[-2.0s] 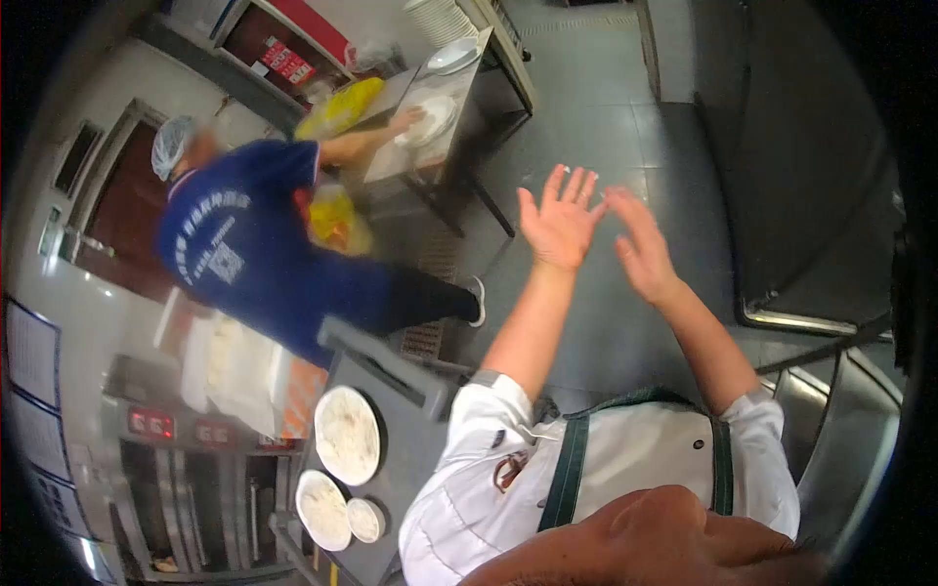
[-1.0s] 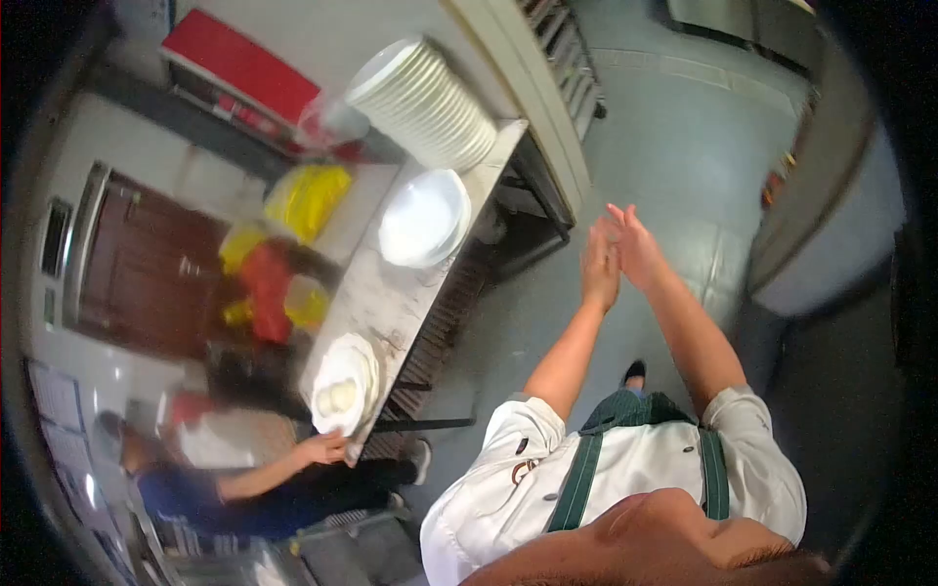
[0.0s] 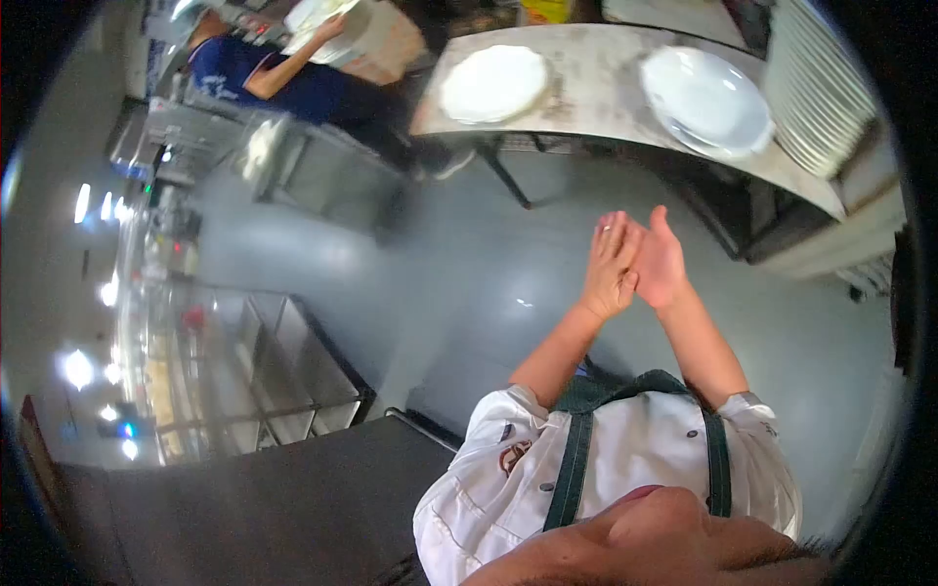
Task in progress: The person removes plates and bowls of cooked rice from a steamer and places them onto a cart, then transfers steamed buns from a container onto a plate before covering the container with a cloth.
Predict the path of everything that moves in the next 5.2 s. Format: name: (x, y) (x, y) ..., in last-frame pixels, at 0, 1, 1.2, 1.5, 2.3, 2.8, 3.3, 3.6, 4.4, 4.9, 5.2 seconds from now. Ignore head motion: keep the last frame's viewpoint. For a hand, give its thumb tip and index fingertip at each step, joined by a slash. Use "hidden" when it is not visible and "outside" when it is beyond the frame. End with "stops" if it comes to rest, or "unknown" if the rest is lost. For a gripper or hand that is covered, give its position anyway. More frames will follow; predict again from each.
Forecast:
white scalloped plate: (494, 84) (495, 85) (508, 90) (536, 92) (373, 4) (301, 21) (305, 23) (310, 18) (312, 29) (308, 27) (305, 23)
white cloth: (331, 35) (331, 35) (331, 35) (331, 35) (331, 35) (331, 35) (334, 18) (334, 10) (308, 6) stops
left hand: (635, 266)/(636, 220) (338, 144)/(342, 140) (340, 135)/(337, 125) (349, 147)/(349, 139) (320, 34)/(333, 34) (315, 51)/(315, 53) (324, 31)/(318, 39) (335, 20)/(328, 30) (339, 29)/(333, 40) (334, 29)/(326, 40) (330, 25)/(322, 36)
right hand: (671, 217)/(628, 214) (527, 100)/(552, 102) (542, 104)/(566, 103) (576, 89)/(599, 88) outside (322, 7)/(317, 7) outside outside (326, 13)/(312, 26) (325, 17)/(314, 26) (311, 12)/(302, 21)

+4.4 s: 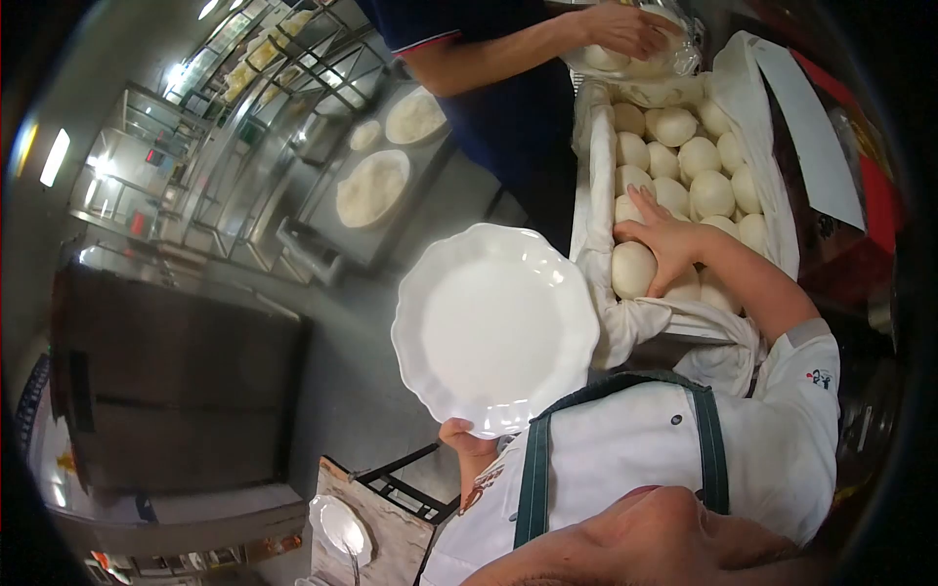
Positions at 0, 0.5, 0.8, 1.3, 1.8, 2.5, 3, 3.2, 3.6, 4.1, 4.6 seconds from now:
white scalloped plate: (495, 330) (515, 312) (514, 308) (531, 305) (582, 310) (552, 296) (554, 294) (554, 297) (551, 299) (553, 290) (557, 294)
cluster of four steamed buns: (652, 246) (647, 245) (675, 222) (725, 197) (540, 294) (513, 279) stops
pair of steamed buns: hidden hidden hidden hidden (696, 191) (696, 191) (694, 158) (723, 152) (607, 296) (605, 287) (609, 283)
left hand: (464, 424)/(468, 382) (477, 405)/(477, 361) (477, 405)/(476, 359) (484, 398)/(487, 351) (517, 383)/(530, 336) (500, 380)/(509, 334) (507, 380)/(513, 333) (508, 382)/(516, 333) (521, 383)/(531, 338) (533, 375)/(535, 380) (531, 386)/(528, 356)
right hand: (659, 300)/(622, 235) (649, 290)/(625, 241) (683, 233)/(659, 182) (758, 194)/(724, 163) (516, 327)/(497, 261) (694, 213)/(678, 172) (707, 169)/(699, 127) (728, 145)/(721, 115) (608, 292)/(610, 229) (594, 266)/(623, 221) (710, 305)/(703, 255)

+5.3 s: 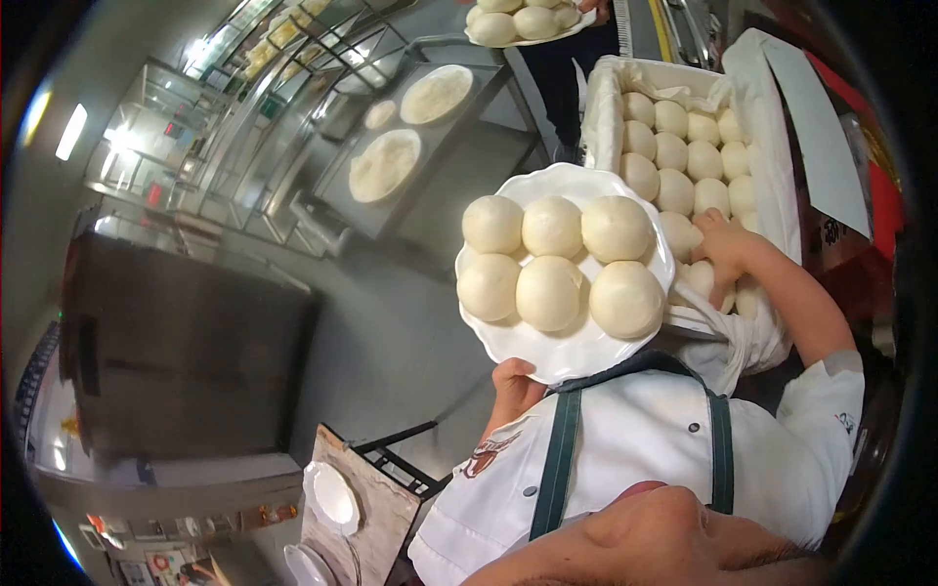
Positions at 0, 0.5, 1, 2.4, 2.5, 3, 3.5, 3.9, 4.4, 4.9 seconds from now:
white scalloped plate: (564, 272) (561, 275) (559, 276) (551, 278) (550, 279) (557, 283) (556, 278) (519, 299) (486, 310) (490, 214)
cluster of four steamed buns: (522, 261) (516, 261) (516, 263) (508, 265) (507, 266) (518, 278) (511, 272) (476, 302) (456, 318) (468, 217)
pair of steamed buns: (621, 264) (620, 263) (620, 266) (611, 268) (611, 269) (628, 284) (620, 271) (567, 282) (524, 290) (516, 201)
pair of steamed buns: (706, 264) (766, 226) (743, 162) (710, 126) (659, 171) (526, 250) (554, 243) (492, 280) (480, 300) (489, 201)
round steamed bun: hidden hidden hidden hidden hidden hidden (671, 216) (690, 202) (690, 203) (714, 212)
round steamed bun: hidden hidden hidden hidden hidden hidden (671, 260) (672, 250) (674, 244) (682, 236)
left hand: (529, 369)/(536, 319) (528, 369)/(540, 323) (527, 369)/(540, 327) (528, 366)/(539, 343) (530, 365)/(538, 351) (551, 376)/(552, 371) (530, 365)/(545, 341) (499, 390)/(505, 345) (493, 381)/(483, 350) (486, 256)/(487, 242)
right hand: (724, 309)/(695, 254) (779, 241)/(772, 168) (734, 209)/(762, 137) (746, 106)/(706, 106) (676, 146)/(652, 149) (480, 274)/(542, 235) (615, 167)/(626, 161) (681, 274)/(671, 217) (695, 264)/(690, 210) (699, 270)/(707, 224)

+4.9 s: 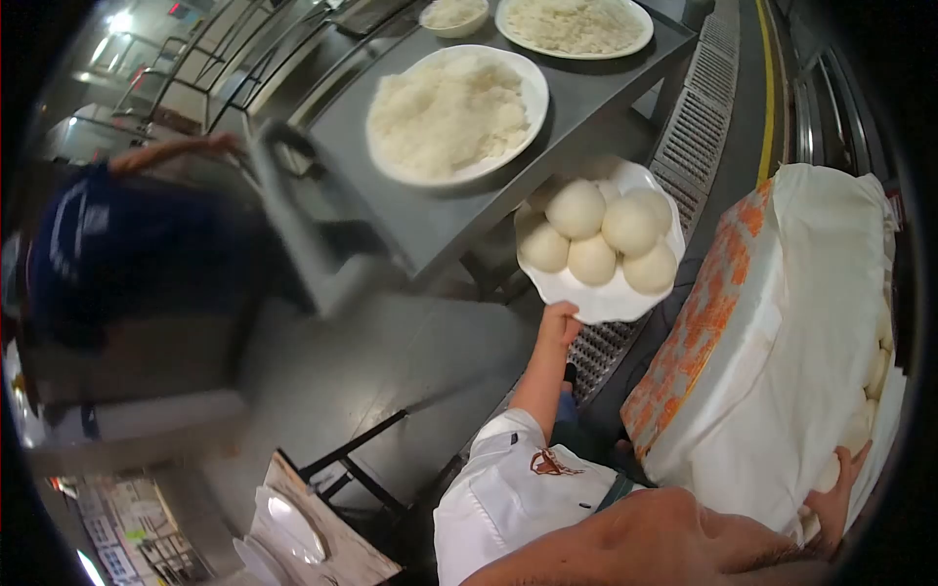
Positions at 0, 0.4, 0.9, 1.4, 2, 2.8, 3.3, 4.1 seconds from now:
white scalloped plate: (601, 242) (615, 158) (614, 150) (601, 159) stops
white scalloped plate: (290, 524) (290, 524) (290, 524) (290, 524) (290, 524) (290, 524) (290, 524) (251, 524)
cluster of four steamed buns: (569, 236) (599, 159) (590, 160) (582, 160) (582, 160) hidden hidden hidden
pair of steamed buns: (651, 243) (639, 160) (628, 151) (619, 148) (619, 148) hidden hidden hidden
pair of steamed buns: (604, 217) (620, 143) hidden hidden hidden hidden hidden hidden
round steamed bun: (850, 437) (851, 436) (853, 435) (854, 434) outside (270, 553) (256, 530) (236, 532)
round steamed bun: (825, 472) (829, 473) (833, 473) (836, 474) outside (253, 545) (248, 535) (223, 508)
left hand: (573, 308)/(576, 278) (594, 197)/(593, 179) (591, 172)/(588, 171) (635, 267)/(633, 256) outside (275, 555)/(264, 551) (261, 531)/(249, 529) (248, 554)/(250, 541)
right hand: (808, 498)/(841, 455) (807, 498)/(838, 463) (812, 492)/(842, 459) (836, 479)/(862, 450) outside (265, 539)/(249, 516) (257, 516)/(243, 502) (229, 486)/(226, 478)

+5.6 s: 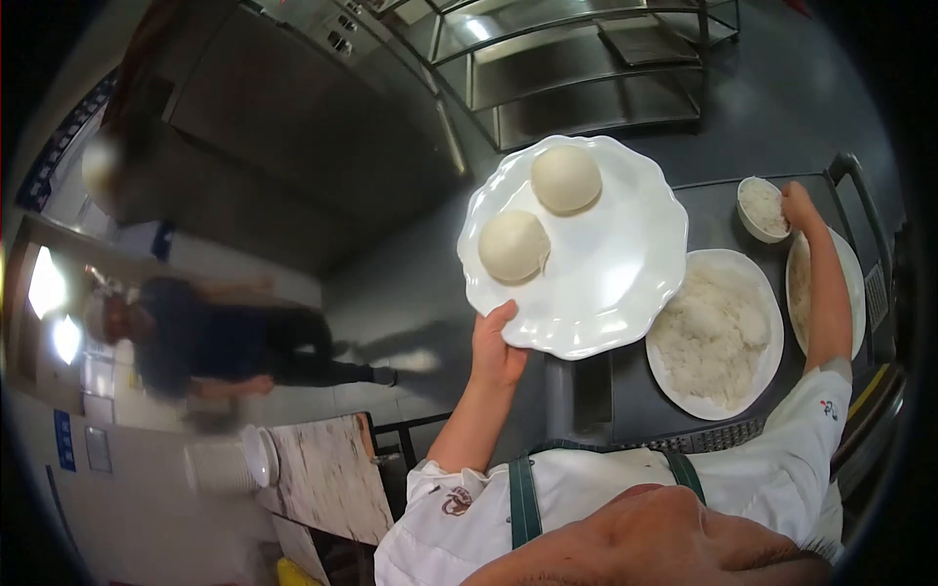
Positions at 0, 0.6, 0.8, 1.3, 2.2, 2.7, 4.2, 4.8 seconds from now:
white scalloped plate: (573, 246) (574, 246) (558, 261) (559, 260) (743, 217) (811, 194) hidden hidden
round steamed bun: (513, 246) (518, 245) (504, 258) (499, 251) (694, 179) (791, 174) hidden hidden
round steamed bun: (566, 179) (563, 181) (550, 196) (556, 185) (773, 159) (819, 161) hidden hidden
small bowl of rice: (764, 208) (625, 250) (602, 279) (600, 288) (756, 229) (821, 192) hidden hidden
large white plate of rice: (714, 333) (714, 333) (714, 333) (714, 333) (714, 333) (756, 328) hidden hidden
left hand: (513, 306)/(508, 278) (526, 303)/(519, 272) (508, 315)/(501, 284) (496, 315)/(494, 284) (663, 231)/(664, 202) (775, 201)/(771, 188) unknown
right hand: (787, 195)/(785, 199) (657, 208)/(647, 212) (633, 223)/(623, 226) (608, 362)/(578, 321) (844, 429)/(840, 408) (814, 363)/(814, 345) unknown

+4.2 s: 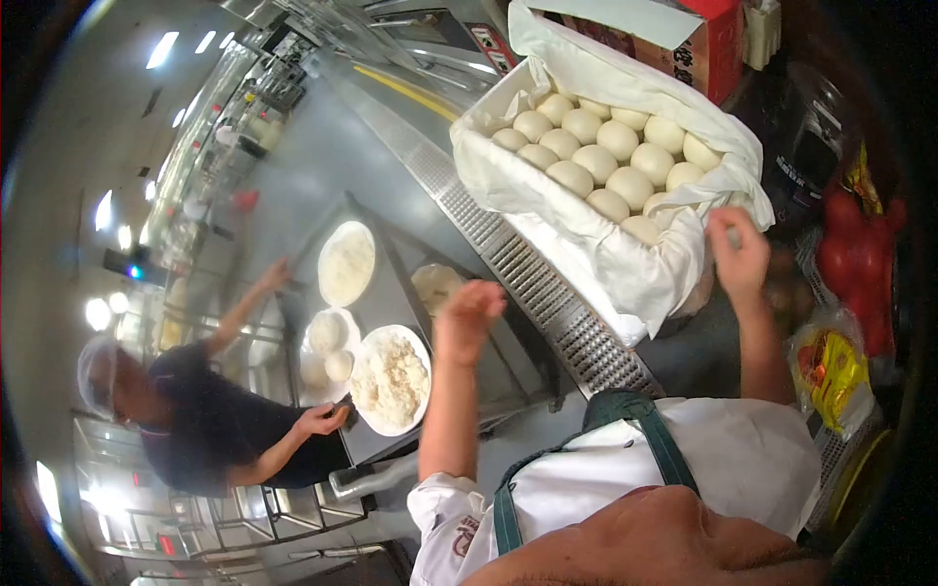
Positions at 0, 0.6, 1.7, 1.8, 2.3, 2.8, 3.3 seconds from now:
white cloth: (623, 190) (642, 146) (614, 173) (618, 173) (618, 173) (618, 173) (630, 151)
left hand: (467, 292)/(480, 287) (602, 243)/(602, 227) (585, 287)/(603, 275) (585, 285)/(604, 270) (587, 287)/(602, 274) (544, 268)/(554, 261) (519, 102)/(515, 100)
right hand: (711, 223)/(716, 210) (691, 129)/(688, 130) (663, 107)/(638, 90) (700, 94)/(680, 67) (726, 127)/(716, 115) unknown

